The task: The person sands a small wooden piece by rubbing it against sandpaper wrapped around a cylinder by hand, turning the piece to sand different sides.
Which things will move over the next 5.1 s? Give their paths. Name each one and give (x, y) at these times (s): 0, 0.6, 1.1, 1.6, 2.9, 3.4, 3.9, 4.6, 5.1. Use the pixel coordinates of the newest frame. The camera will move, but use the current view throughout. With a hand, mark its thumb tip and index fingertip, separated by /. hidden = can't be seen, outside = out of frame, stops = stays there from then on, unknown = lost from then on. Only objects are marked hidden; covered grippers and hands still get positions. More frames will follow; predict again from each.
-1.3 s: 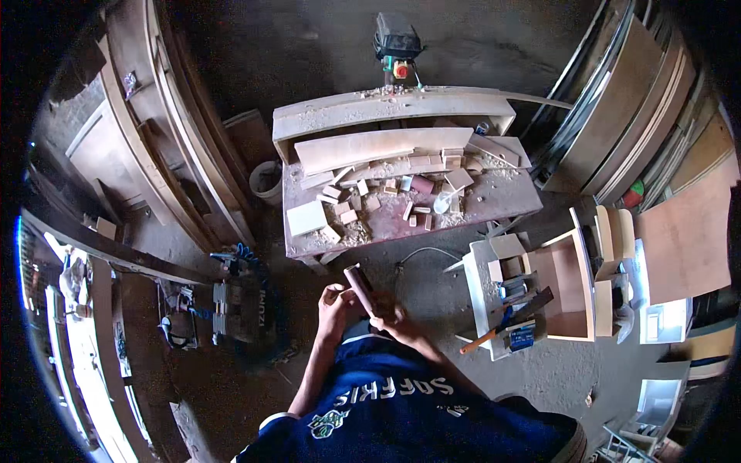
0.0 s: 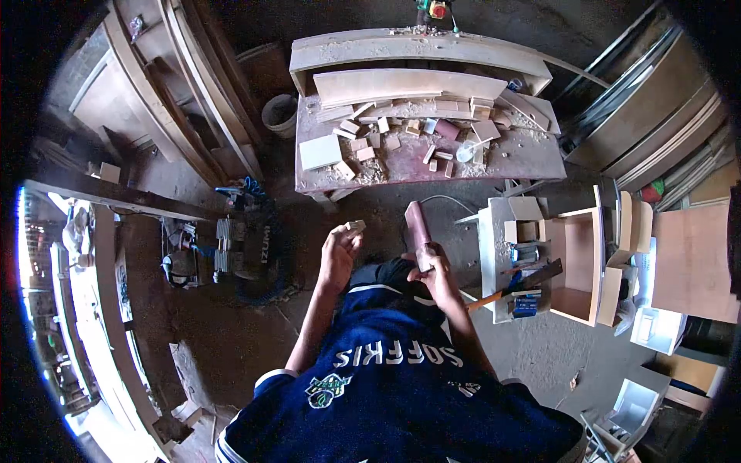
sandpaper-wrapped cylinder: (419, 236) (362, 226) (338, 239) (356, 232) (401, 237) (416, 229) (474, 254) (495, 195) (510, 188)
small pale wooden piece: (354, 228) (337, 236) (329, 239) (343, 234) (373, 239) (385, 228) (409, 174) (452, 129) (471, 108)
left hand: (335, 230)/(347, 226) (323, 239)/(331, 234) (327, 240)/(332, 229) (339, 235)/(349, 225) (374, 247)/(365, 232) (387, 234)/(376, 220) (413, 178)/(408, 168) (461, 138)/(449, 133) (475, 114)/(469, 102)
right hand: (433, 251)/(422, 242) (379, 253)/(375, 244) (360, 271)/(361, 251) (369, 266)/(379, 230) (409, 258)/(417, 232) (424, 245)/(429, 234) (469, 250)/(469, 250) (498, 198)/(493, 197) (511, 185)/(508, 181)

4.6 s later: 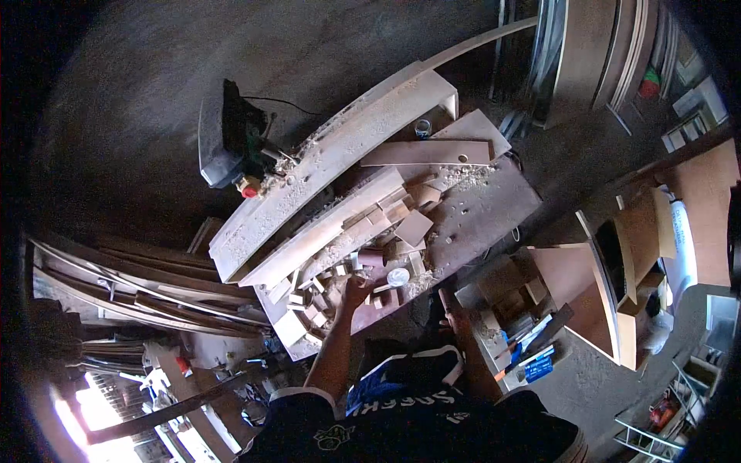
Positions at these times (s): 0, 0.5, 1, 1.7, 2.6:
sandpaper-wrapped cylinder: (447, 308) (455, 303) (453, 306) (456, 312) (460, 273)
small pale wooden piece: (364, 279) (373, 233) (378, 210) hidden hidden
rectangular plywood piece: hidden hidden (396, 208) (400, 208) (355, 220)
left hand: (376, 284)/(364, 283) (382, 237)/(367, 227) (383, 211)/(375, 207) (398, 211)/(393, 205) (340, 233)/(346, 231)
right hand: (450, 314)/(447, 310) (454, 302)/(454, 289) (450, 314)/(450, 314) (450, 317)/(452, 311) (462, 281)/(461, 279)

